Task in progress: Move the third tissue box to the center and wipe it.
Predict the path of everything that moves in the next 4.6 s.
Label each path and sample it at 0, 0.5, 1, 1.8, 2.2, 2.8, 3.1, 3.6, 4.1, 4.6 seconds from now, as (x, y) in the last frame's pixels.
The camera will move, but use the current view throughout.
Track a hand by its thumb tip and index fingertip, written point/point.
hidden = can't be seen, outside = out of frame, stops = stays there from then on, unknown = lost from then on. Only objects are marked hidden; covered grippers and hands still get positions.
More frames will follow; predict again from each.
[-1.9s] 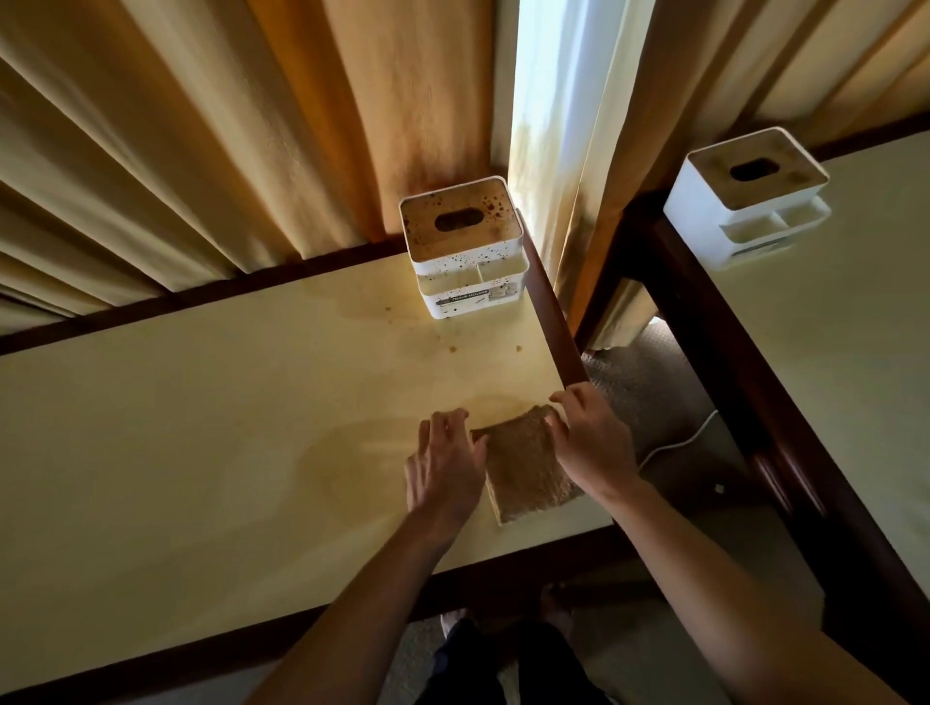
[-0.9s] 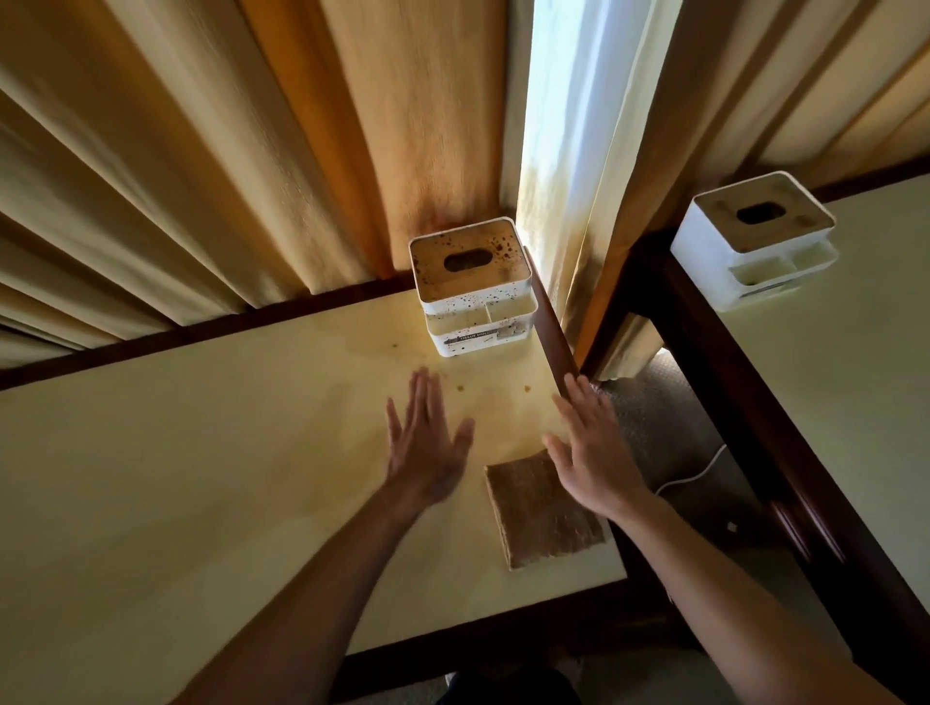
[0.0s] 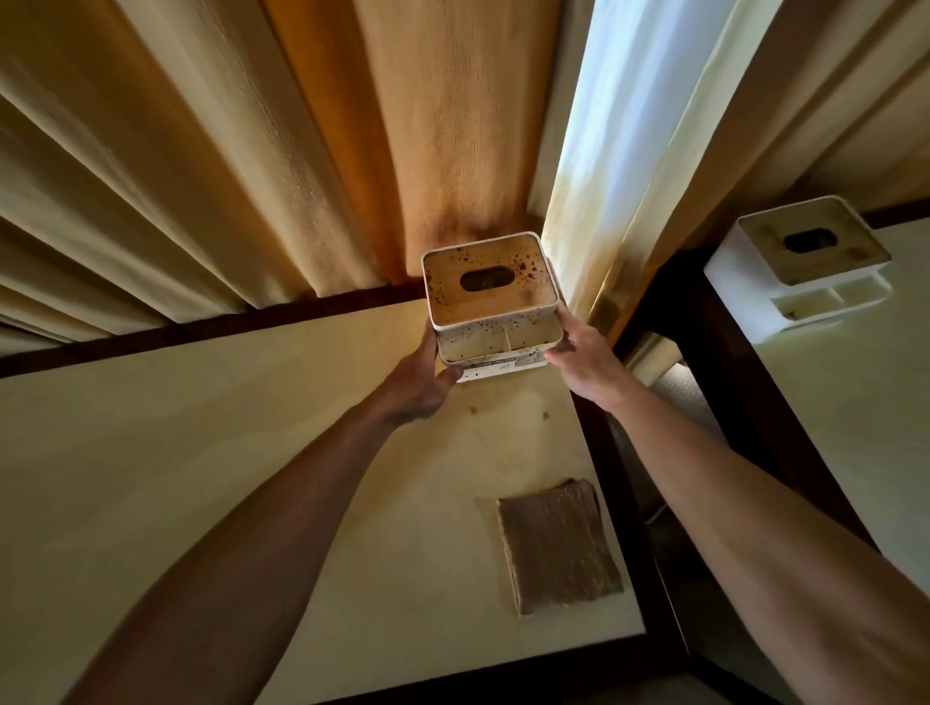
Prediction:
stained white tissue box with wooden lid: (494, 305) (413, 437) (411, 523) (411, 542) (421, 534) stops
folded brown cloth: (558, 547) (558, 547) (558, 547) (558, 547) (550, 543) (566, 538) (531, 510) (491, 542) (522, 507) (516, 576)
left hand: (464, 368)/(446, 312) (378, 517)/(364, 446) (374, 603)/(361, 526) (386, 590)/(312, 452) (437, 577)/(441, 416) (440, 579)/(438, 420) (443, 579)/(444, 420) stops
right hand: (548, 353)/(537, 298) (481, 487)/(472, 431) (481, 578)/(488, 514) (558, 577)/(565, 501) (537, 614)/(517, 520) (535, 562)/(512, 528) (528, 515)/(531, 473) (501, 492)/(466, 500) (472, 446)/(458, 445) (481, 548)/(492, 503)

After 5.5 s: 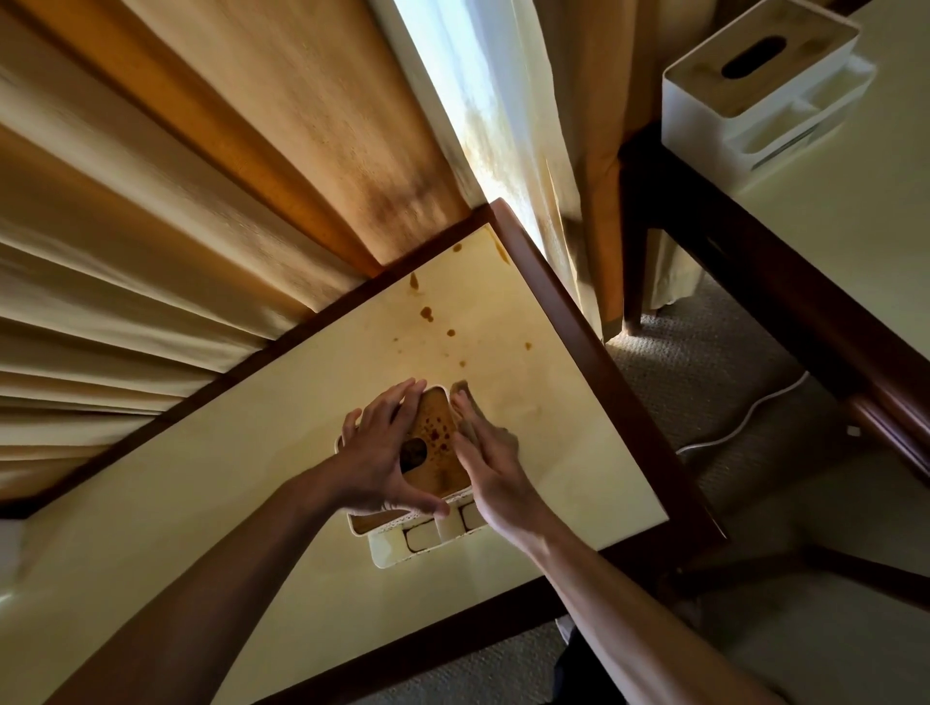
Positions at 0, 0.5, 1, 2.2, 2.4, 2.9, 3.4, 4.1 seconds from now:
stained white tissue box with wooden lid: (421, 475) (420, 476) (421, 476) (421, 476) (421, 476) (406, 475) (402, 476) (393, 480)
folded brown cloth: (487, 435) (518, 502) (496, 422) (511, 466) (500, 445) (510, 452) (493, 466) (494, 485)
left hand: (446, 510)/(419, 376) (447, 509)/(419, 378) (447, 510)/(422, 379) (449, 507)/(425, 383) (449, 505)/(425, 381) (429, 451)/(351, 398) (418, 428)/(299, 436) (421, 555)/(387, 397)
right hand: (457, 431)/(446, 397) (473, 472)/(491, 439) (446, 389)/(455, 373) (477, 433)/(475, 408) (472, 405)/(463, 392) (509, 423)/(499, 392) (488, 458)/(482, 423) (446, 465)/(474, 432)

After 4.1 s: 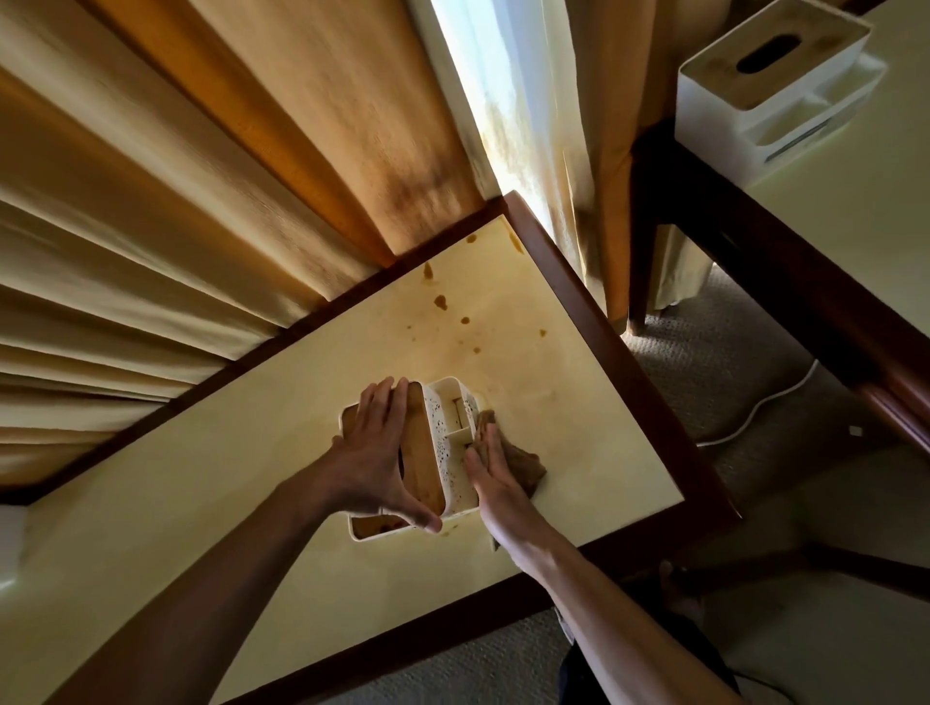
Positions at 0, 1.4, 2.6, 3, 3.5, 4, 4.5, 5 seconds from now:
folded brown cloth: (511, 465) (505, 433) (507, 446) (486, 394) (500, 441) (487, 432) (450, 437) (439, 433)
left hand: (442, 529)/(406, 378) (444, 522)/(405, 374) (448, 519)/(400, 377) (451, 517)/(402, 377) (450, 521)/(401, 377) (425, 531)/(399, 376) (410, 537)/(379, 376) (410, 539)/(376, 375)
right hand: (465, 444)/(490, 414) (455, 412)/(482, 384) (460, 431)/(485, 401) (444, 396)/(454, 359) (455, 451)/(470, 401) (479, 442)/(467, 412) (419, 385)/(409, 417) (389, 396)/(391, 413)

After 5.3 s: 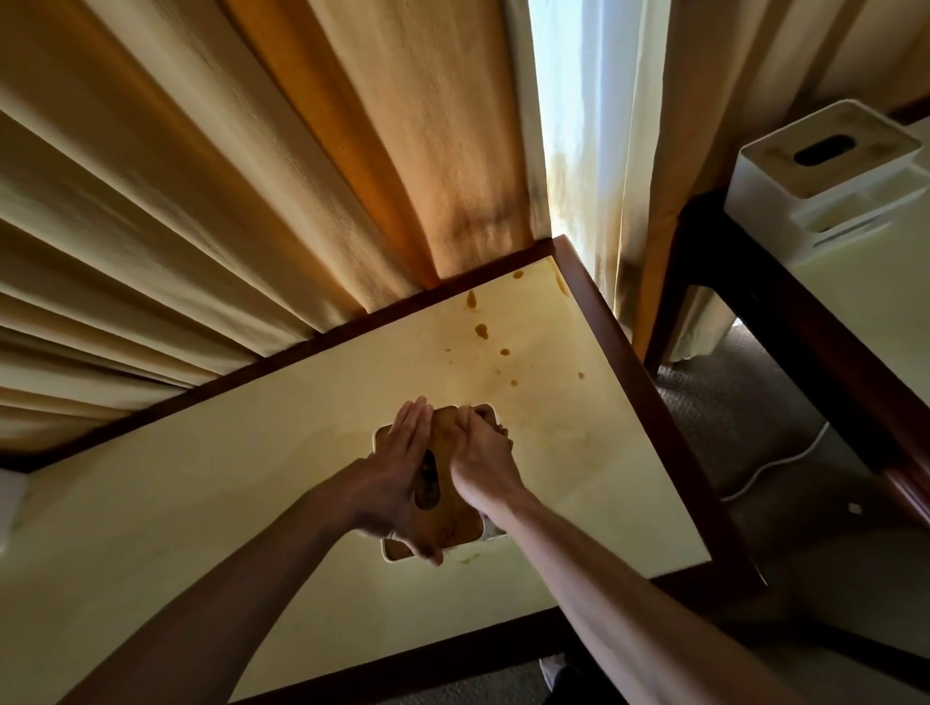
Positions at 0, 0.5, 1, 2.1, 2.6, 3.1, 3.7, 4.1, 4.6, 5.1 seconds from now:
folded brown cloth: (488, 436) (485, 468) (472, 468) (518, 540) (487, 528) (515, 524) (511, 505) (509, 523) (502, 512) (520, 568)
right hand: (453, 414)/(441, 442) (454, 420)/(439, 444) (442, 420)/(432, 436) (465, 492)/(460, 508) (461, 464)/(452, 487) (455, 501)/(449, 501) (458, 493)/(451, 468) (465, 482)/(451, 501) (458, 472)/(447, 487) (508, 518)/(487, 530)

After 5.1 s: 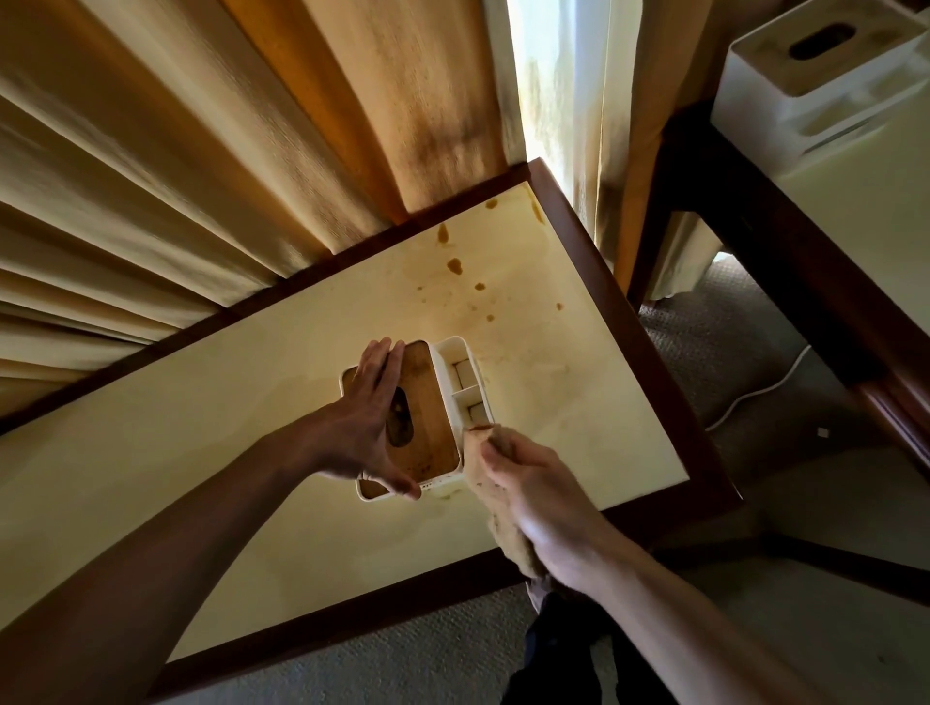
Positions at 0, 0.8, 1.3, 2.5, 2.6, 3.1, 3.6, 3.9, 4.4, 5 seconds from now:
stained white tissue box with wooden lid: (416, 417) (391, 423) stops
folded brown cloth: (497, 494) (524, 433) (512, 425) (476, 381) (471, 373) (486, 447) (485, 431) (479, 391) (471, 408) (487, 440)
left hand: (420, 498)/(399, 339) (432, 452)/(322, 365) (450, 397)/(316, 402) (416, 483)/(383, 359) stops
right hand: (484, 446)/(463, 460) (522, 399)/(503, 409) (506, 399)/(481, 404) (413, 355)/(442, 330) (417, 365)/(432, 331) (451, 419)/(457, 393) (444, 396)/(468, 380) (428, 350)/(441, 347) (427, 406)/(441, 358) (445, 403)/(461, 385)

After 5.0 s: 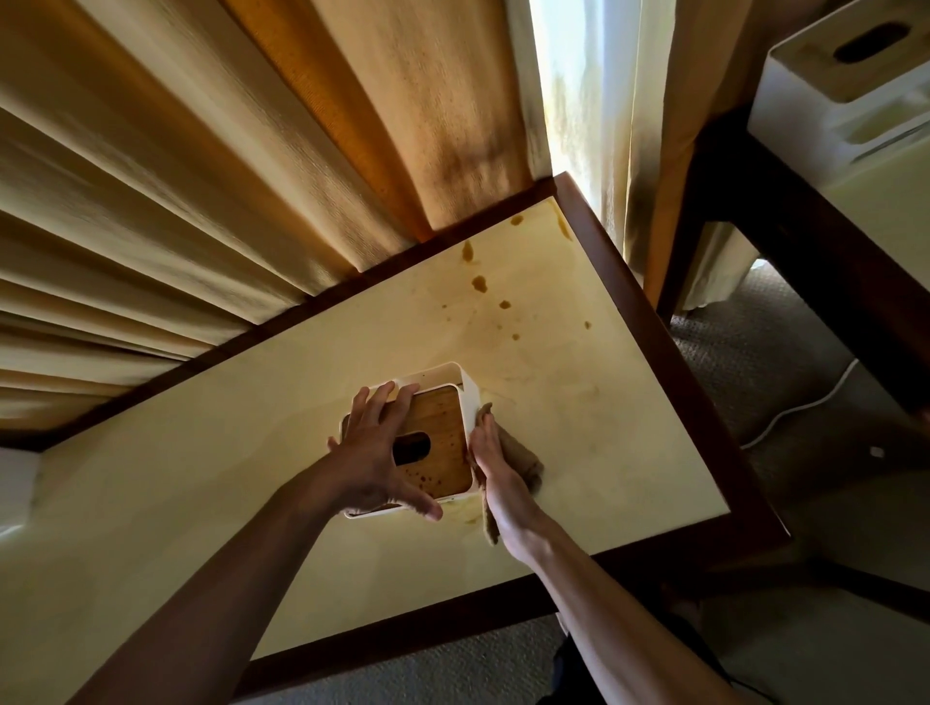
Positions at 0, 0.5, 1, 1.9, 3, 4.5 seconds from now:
folded brown cloth: (513, 465) (495, 399) (506, 460) (514, 493) (513, 462) (508, 471)
left hand: (441, 510)/(410, 385) (442, 511)/(411, 382) (441, 511)/(411, 381) (431, 481)/(371, 381) (434, 512)/(414, 355) (438, 509)/(422, 352)
right hand: (471, 429)/(487, 407) (428, 384)/(466, 351) (455, 453)/(478, 409) (508, 445)/(497, 427) (481, 446)/(481, 419) (469, 440)/(477, 418)

